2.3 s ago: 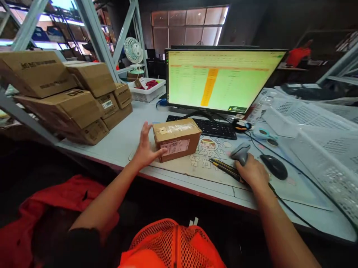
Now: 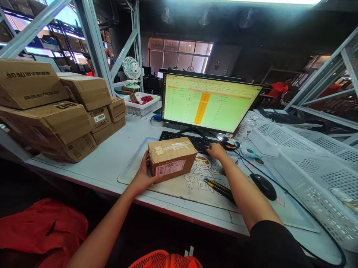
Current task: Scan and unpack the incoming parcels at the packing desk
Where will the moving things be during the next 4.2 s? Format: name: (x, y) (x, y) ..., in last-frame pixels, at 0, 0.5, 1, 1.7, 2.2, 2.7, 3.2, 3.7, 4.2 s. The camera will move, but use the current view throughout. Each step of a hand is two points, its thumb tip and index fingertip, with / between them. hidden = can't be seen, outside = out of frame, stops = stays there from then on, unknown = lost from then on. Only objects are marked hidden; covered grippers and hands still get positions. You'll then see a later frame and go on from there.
taped brown cardboard box: (172, 158) (172, 159) (177, 172) (177, 173) (182, 178) (152, 160) (153, 165) (153, 170) (173, 170)
yellow and black utility knife: (220, 189) (225, 194) (222, 177) (214, 171) (219, 189) (227, 184) (185, 163) (188, 175) (214, 173)
left hand: (162, 174)/(147, 150) (163, 175)/(147, 150) (161, 188)/(157, 159) (162, 187)/(156, 158) (161, 190)/(155, 159) (151, 178)/(152, 145) (158, 180)/(165, 150) (161, 183)/(174, 156) (158, 190)/(162, 151)
right hand: (204, 148)/(208, 149) (205, 176)/(206, 172) (211, 163)/(207, 164) (207, 168)/(203, 157) (213, 187)/(208, 169) (218, 181)/(216, 163) (186, 165)/(179, 146) (191, 183)/(183, 163) (207, 168)/(202, 152)

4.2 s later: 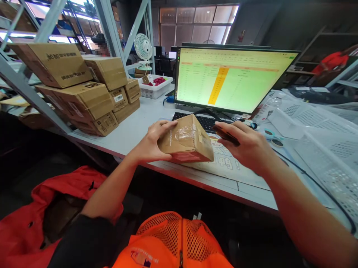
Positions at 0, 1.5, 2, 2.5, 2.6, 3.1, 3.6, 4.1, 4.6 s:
yellow and black utility knife: (227, 136) (217, 154) (218, 154) (224, 155) stops
right hand: (220, 138)/(215, 124) (213, 157)/(211, 151) (212, 157)/(210, 151) (223, 130)/(221, 125) (216, 121)/(213, 117) (187, 135)/(187, 130) (189, 114)/(191, 117) (189, 118)/(192, 120) (191, 114)/(192, 120)

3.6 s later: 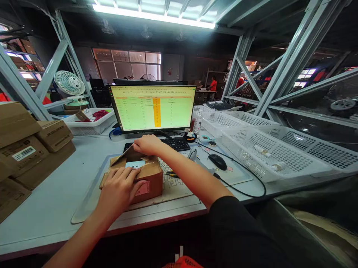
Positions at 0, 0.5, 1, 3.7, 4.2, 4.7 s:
pink and pale blue beauty product box: (135, 165) (135, 165) (135, 165) (120, 174) (143, 177) (142, 180)
left hand: (142, 176)/(140, 170) (140, 186)/(139, 177) (136, 193)/(134, 189) (112, 189)/(108, 182) (118, 188)/(128, 183) (114, 190)/(123, 179)

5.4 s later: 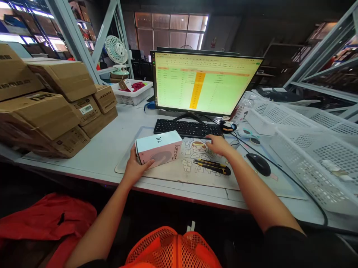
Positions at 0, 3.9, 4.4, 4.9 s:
left hand: (153, 159)/(138, 143) outside outside/(65, 265) outside

